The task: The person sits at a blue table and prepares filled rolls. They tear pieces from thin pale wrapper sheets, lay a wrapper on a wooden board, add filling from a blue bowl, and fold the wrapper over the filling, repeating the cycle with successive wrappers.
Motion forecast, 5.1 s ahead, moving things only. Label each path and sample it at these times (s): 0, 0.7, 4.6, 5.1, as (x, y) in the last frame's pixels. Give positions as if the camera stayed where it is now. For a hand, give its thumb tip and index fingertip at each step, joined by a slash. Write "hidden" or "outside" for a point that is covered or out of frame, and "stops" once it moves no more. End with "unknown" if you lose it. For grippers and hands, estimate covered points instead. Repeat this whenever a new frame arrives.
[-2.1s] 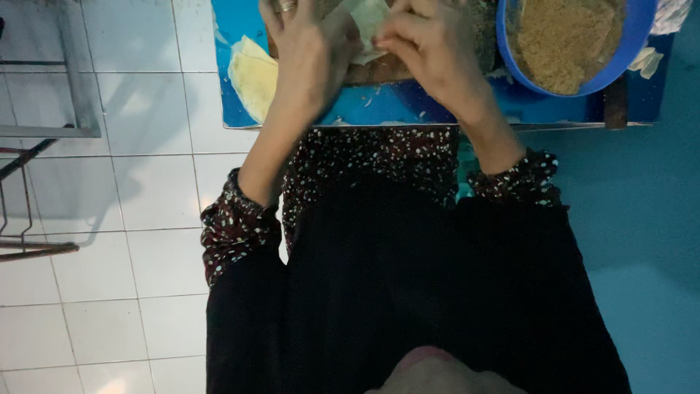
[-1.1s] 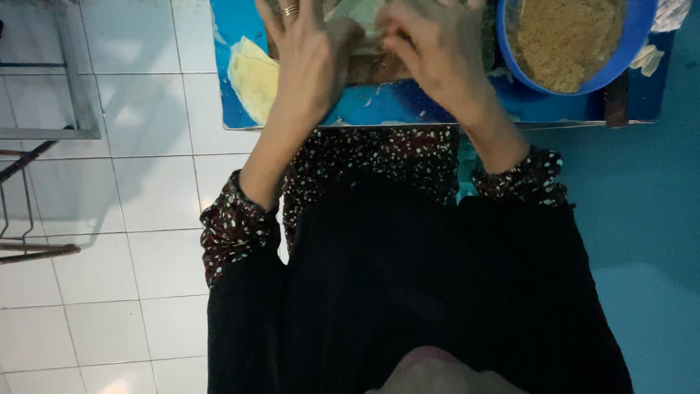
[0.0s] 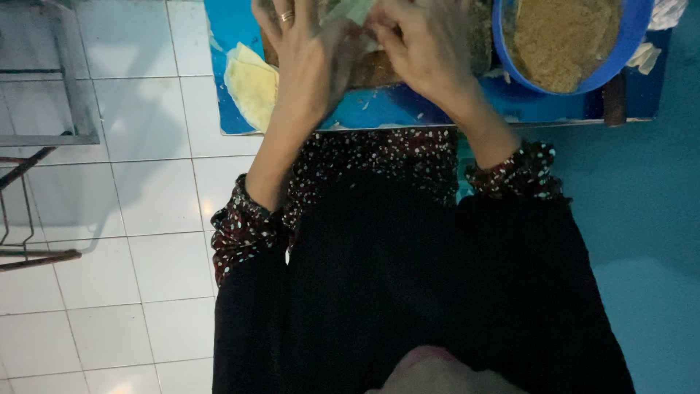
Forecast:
left hand: (349, 38)/(350, 21) (346, 59)/(346, 54) (352, 84)/(355, 50) (324, 60)/(309, 54)
right hand: (372, 27)/(376, 23) (375, 23)/(376, 16) (532, 19)/outside (514, 24)/(518, 19)

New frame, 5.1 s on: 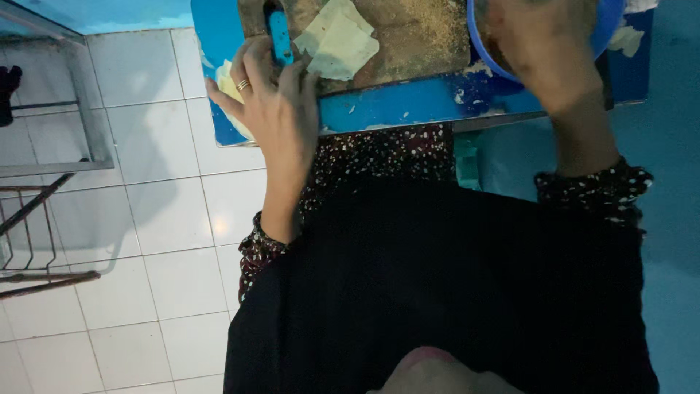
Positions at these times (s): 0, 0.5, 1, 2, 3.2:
left hand: (315, 70)/(300, 66) (319, 62)/(307, 63) (330, 58)/(320, 54) (346, 57)/(342, 55) (329, 52)/(325, 46)
right hand: (499, 21)/(503, 16) (344, 55)/(338, 44) (375, 47)/(384, 37) (369, 58)/(368, 44) (372, 51)/(377, 40)

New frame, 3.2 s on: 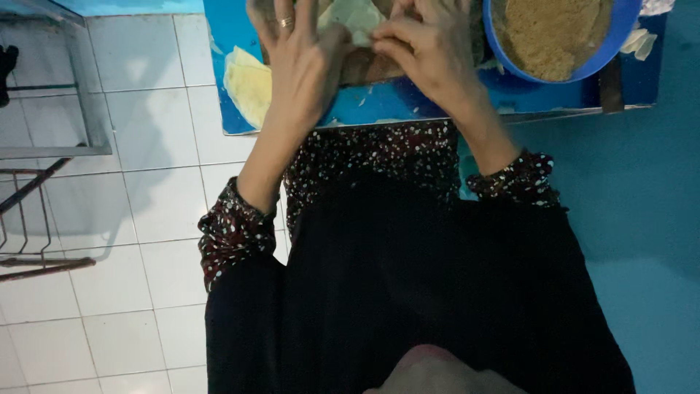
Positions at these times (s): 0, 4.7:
thin pale wrapper: (355, 24) outside
right hand: (381, 45)/(387, 33) (409, 3)/(399, 1)

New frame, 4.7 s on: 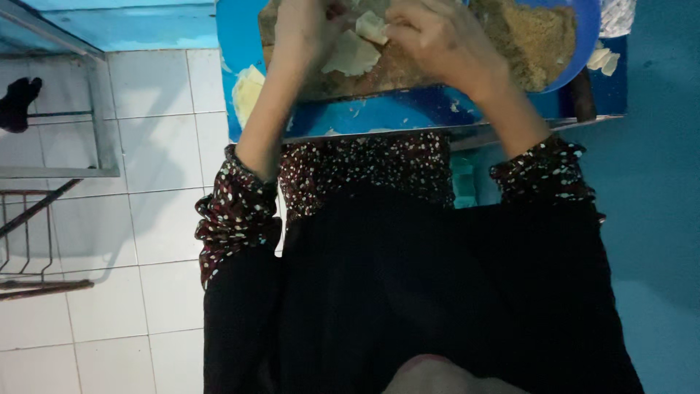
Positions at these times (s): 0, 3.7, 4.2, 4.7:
thin pale wrapper: (371, 27) hidden (367, 20) (368, 9)

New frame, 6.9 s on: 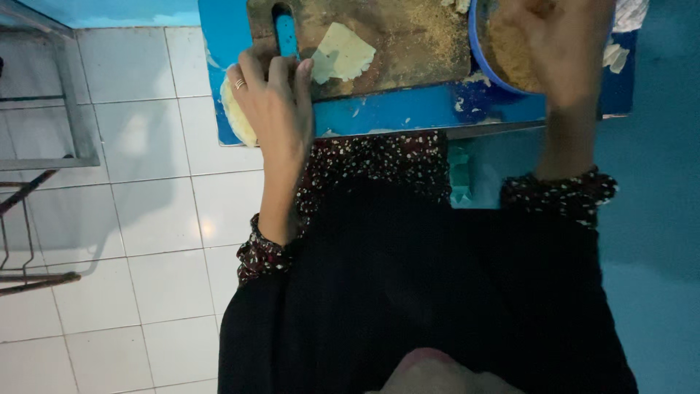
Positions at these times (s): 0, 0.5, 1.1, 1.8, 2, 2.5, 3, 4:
small pale wrapper piece: (341, 54) (336, 47) (351, 49) (362, 53) (363, 49) (358, 52) stops
left hand: (308, 63)/(293, 66) (314, 71)/(302, 66) (331, 57)/(330, 34) (346, 63)/(339, 28) (346, 67)/(347, 31) (340, 77)/(340, 62) (335, 72)/(338, 59) (335, 62)/(335, 40)
right hand: (504, 13)/(508, 6) (345, 60)/(348, 59) (369, 48)/(377, 43) (381, 57)/(384, 46) (381, 56)/(381, 46) (371, 56)/(371, 38) (367, 83)/(368, 57) (365, 57)/(374, 55)

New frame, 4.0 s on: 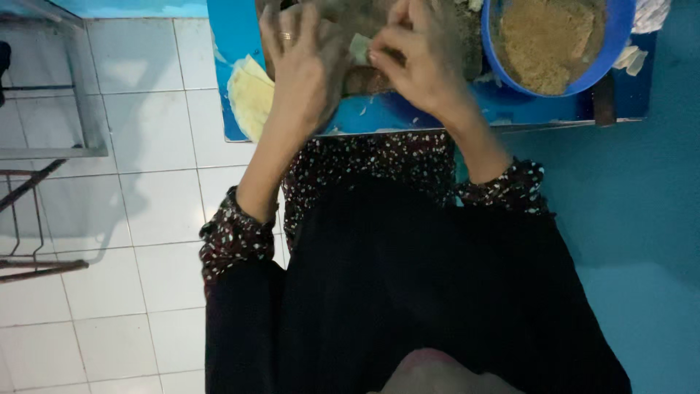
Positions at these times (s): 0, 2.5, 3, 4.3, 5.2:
stack of pale yellow wrapper sheets: (249, 96) (261, 98) (299, 61) (282, 73) (247, 87)
torn pale wrapper piece: hidden hidden hidden (333, 61) (385, 30)
left hand: (343, 58)/(344, 36) (252, 68)/(242, 57) (240, 55)/(210, 30) (268, 77)/(270, 67) (232, 88)/(233, 81)

